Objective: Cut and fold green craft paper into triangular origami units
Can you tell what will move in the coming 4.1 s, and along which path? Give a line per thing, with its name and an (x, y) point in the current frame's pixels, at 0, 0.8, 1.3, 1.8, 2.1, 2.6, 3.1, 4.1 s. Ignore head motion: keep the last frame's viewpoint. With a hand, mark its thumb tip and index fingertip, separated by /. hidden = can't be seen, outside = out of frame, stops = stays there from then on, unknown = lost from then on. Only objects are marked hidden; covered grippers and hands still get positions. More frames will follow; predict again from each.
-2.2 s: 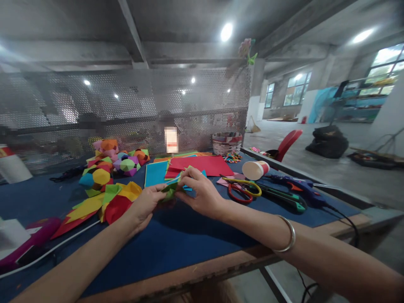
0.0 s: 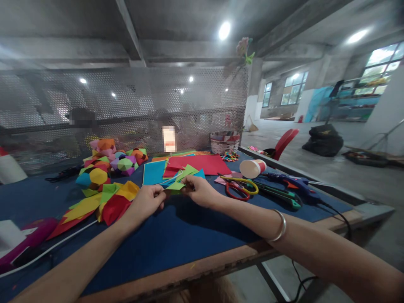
green origami paper unit: (175, 188) (173, 195) (125, 186) (122, 188) stops
green craft paper sheet: (188, 171) (188, 171) (188, 171) (183, 174) (181, 175) (169, 181) (169, 192) (163, 202)
left hand: (171, 192)/(168, 194) (168, 192)/(167, 194) (123, 184)/(117, 190) (155, 185)/(161, 182) (164, 191)/(170, 191) (171, 182)/(170, 177) (175, 188)/(171, 185) (176, 200)/(175, 189)
right hand: (182, 192)/(182, 190) (176, 194)/(178, 196) (190, 172)/(189, 172) (197, 176)/(191, 178) (192, 183)/(185, 183) (181, 183)/(177, 186) (185, 179)/(178, 181) (182, 207)/(173, 210)

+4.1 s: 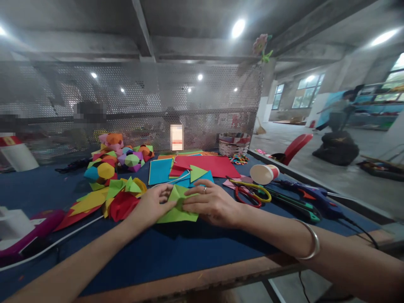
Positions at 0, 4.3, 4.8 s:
right hand: (191, 210)/(181, 212) (180, 140)/(183, 139) unknown

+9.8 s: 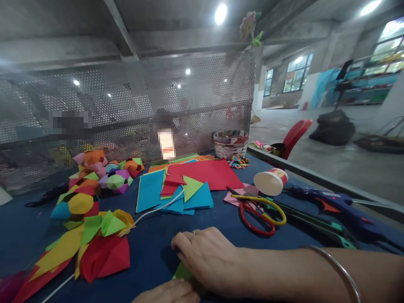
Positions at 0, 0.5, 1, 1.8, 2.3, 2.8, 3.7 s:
green craft paper sheet: (183, 273) (184, 281) (187, 282) (193, 273) (196, 273) (187, 278) (171, 296)
right hand: (181, 257)/(177, 250) (180, 255)/(177, 250) (180, 254)/(174, 247) (207, 288)/(194, 243) (235, 269)/(219, 239) (198, 273)/(199, 246) (201, 270)/(196, 298)

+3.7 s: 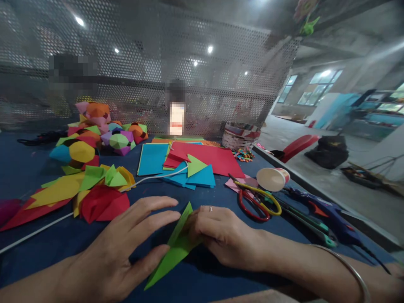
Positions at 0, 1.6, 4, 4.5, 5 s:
left hand: (158, 238)/(179, 220) (161, 246)/(158, 261) unknown
right hand: (202, 233)/(197, 252) (189, 241)/(199, 246) (189, 238)/(198, 228) (191, 239)/(197, 224) (190, 243)/(192, 225)

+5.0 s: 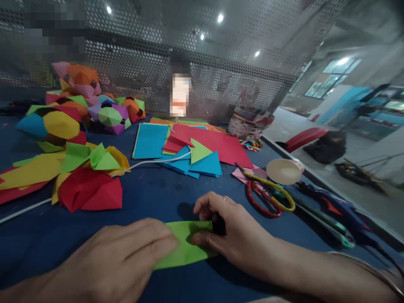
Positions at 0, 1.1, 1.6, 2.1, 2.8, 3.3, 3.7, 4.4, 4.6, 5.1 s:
green craft paper sheet: (183, 243) (180, 155) (178, 157) (179, 155) (179, 159) (178, 160) (179, 191) (187, 224) (197, 223) (194, 223)
left hand: (151, 245)/(178, 229) (165, 139)/(168, 137) (164, 143)/(167, 141) (166, 143)/(169, 141) (168, 145)/(169, 143) (169, 148)/(167, 147) (175, 185)/(169, 184) (177, 228)/(179, 219) (169, 238)/(192, 241) (153, 252)/(193, 257)
right hand: (193, 238)/(196, 219) (194, 151)/(203, 165) (193, 156)/(195, 163) unknown

